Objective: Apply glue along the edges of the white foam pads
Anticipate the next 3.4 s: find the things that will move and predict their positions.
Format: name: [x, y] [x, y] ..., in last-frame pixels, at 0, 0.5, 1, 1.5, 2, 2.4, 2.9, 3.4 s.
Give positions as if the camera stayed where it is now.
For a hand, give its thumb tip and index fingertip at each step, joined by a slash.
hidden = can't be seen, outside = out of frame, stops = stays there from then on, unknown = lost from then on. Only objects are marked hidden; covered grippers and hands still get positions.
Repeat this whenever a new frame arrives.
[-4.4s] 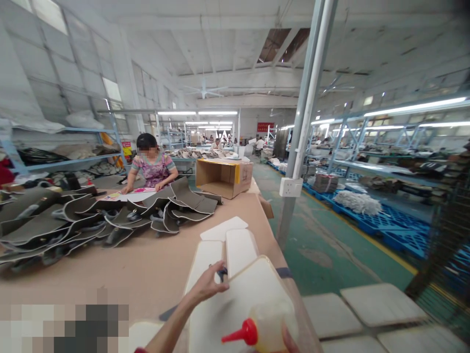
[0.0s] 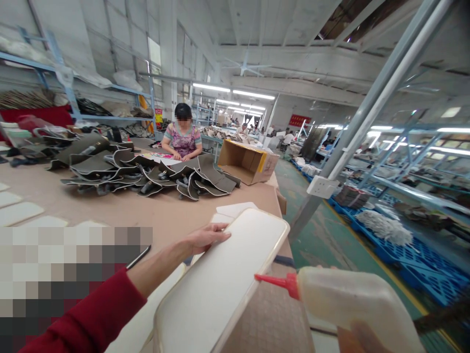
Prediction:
glue bottle with red nozzle: hidden hidden [380, 261] [319, 293] [389, 243] [374, 251] [378, 260] [375, 280]
white foam pad: [219, 284] [224, 276] [229, 262] [226, 255] [215, 277] [214, 281] [211, 277] [218, 267]
left hand: [234, 237]/[239, 230] [234, 232]/[237, 226] [230, 232]/[234, 221] [226, 230]/[227, 215] [217, 245]/[228, 226] [213, 247]/[226, 227] [214, 242]/[228, 223] [221, 236]/[229, 219]

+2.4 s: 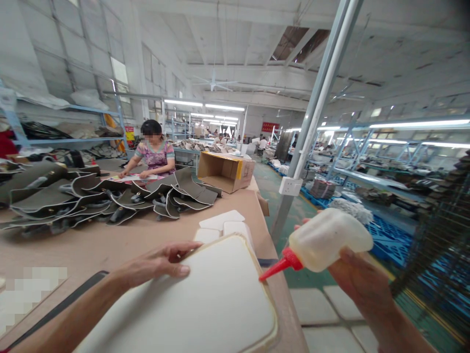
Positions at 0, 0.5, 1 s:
glue bottle with red nozzle: [325, 241] [329, 249] [330, 268]
white foam pad: [191, 308] [188, 304] [196, 291]
left hand: [187, 271]/[202, 246] [187, 265]/[204, 241] [196, 257]/[206, 235]
right hand: [338, 243]/[325, 215] [342, 252]/[325, 223] [335, 269]/[341, 247]

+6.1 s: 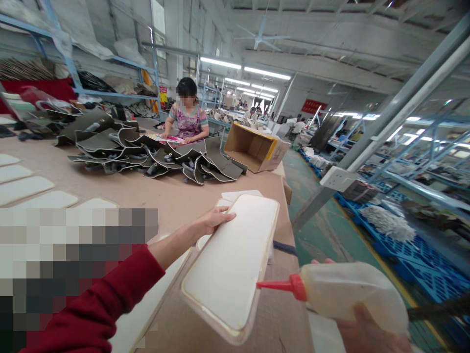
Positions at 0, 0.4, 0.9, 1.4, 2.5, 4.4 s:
glue bottle with red nozzle: [347, 292] [347, 297] [347, 304] [355, 302] [338, 246] hidden
white foam pad: [234, 257] [233, 256] [233, 254] [233, 249] [247, 255] [229, 236]
left hand: [241, 217]/[238, 213] [240, 217]/[238, 214] [239, 216]/[239, 212] [236, 212]/[232, 205] [242, 232]/[254, 214] [225, 218]/[232, 206]
right hand: [346, 303]/[354, 272] [346, 311]/[349, 277] [355, 317]/[347, 282] [352, 305]/[338, 273] [342, 261]/[357, 244] unknown

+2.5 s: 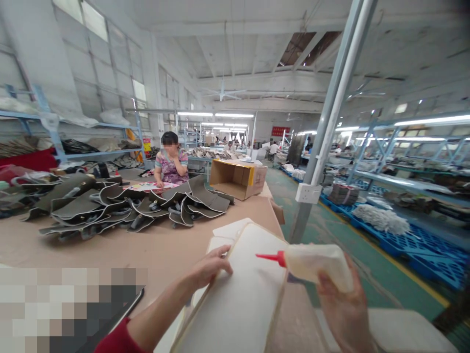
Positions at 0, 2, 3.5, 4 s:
glue bottle with red nozzle: [312, 264] hidden [283, 249] [277, 259]
white foam pad: [239, 299] [221, 282] [219, 283] [216, 285]
left hand: [229, 272]/[240, 249] [215, 260]/[221, 245] [209, 263]/[219, 238] [208, 260]/[217, 238]

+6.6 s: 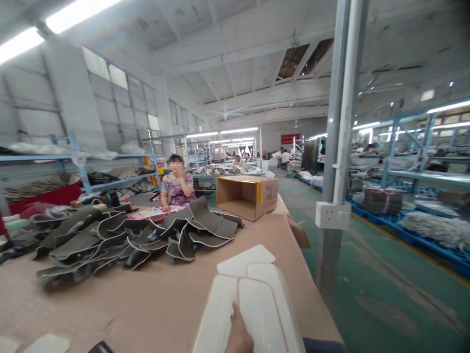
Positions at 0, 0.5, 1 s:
white foam pad: [262, 322] [264, 342] outside

